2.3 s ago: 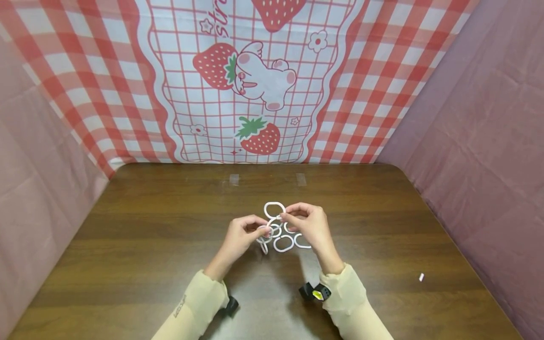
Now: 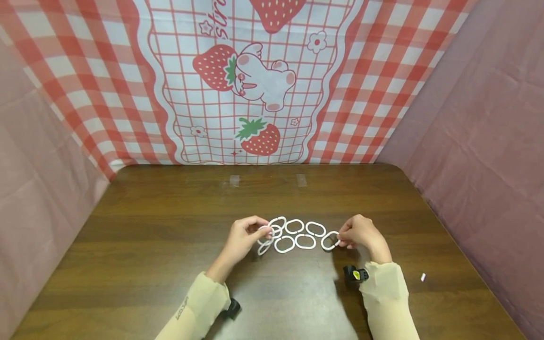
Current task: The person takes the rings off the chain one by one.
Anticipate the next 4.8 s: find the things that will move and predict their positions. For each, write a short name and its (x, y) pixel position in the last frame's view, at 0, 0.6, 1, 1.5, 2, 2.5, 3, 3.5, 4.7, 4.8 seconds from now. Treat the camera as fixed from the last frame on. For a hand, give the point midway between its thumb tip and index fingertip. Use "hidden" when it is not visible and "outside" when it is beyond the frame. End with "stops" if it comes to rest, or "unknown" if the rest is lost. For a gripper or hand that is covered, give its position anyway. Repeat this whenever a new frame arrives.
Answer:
right hand: (342, 237) (337, 239) (320, 225) (292, 224) (291, 220) (296, 217) (297, 218) (292, 223) (291, 228) (291, 228)

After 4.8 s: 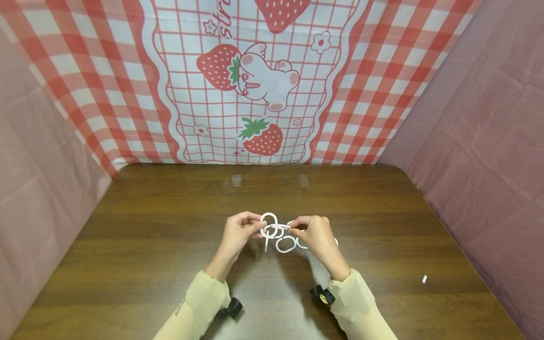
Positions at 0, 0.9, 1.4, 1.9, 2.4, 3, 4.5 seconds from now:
white plastic C-ring: (280, 227) (280, 227) (283, 238) (270, 250) (262, 253) stops
white plastic C-ring: (267, 243) (270, 241) (263, 238) (262, 238) (263, 237) (265, 236) (272, 230)
right hand: (293, 228) (295, 227) (295, 234) (282, 246) (277, 246) (276, 236) (283, 227)

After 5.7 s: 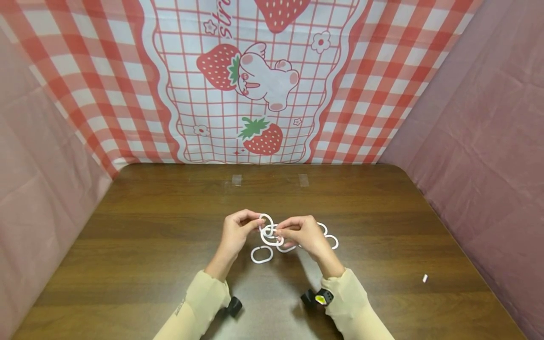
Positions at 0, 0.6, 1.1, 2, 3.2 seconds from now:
white plastic C-ring: (266, 226) (266, 226) (265, 224) (256, 229) (255, 233)
white plastic C-ring: (272, 237) (273, 238) (275, 238) (286, 237) (296, 269)
left hand: (268, 219) (268, 220) (266, 219) (258, 226) (257, 224)
right hand: (282, 230) (283, 231) (284, 230) (295, 226) (302, 257)

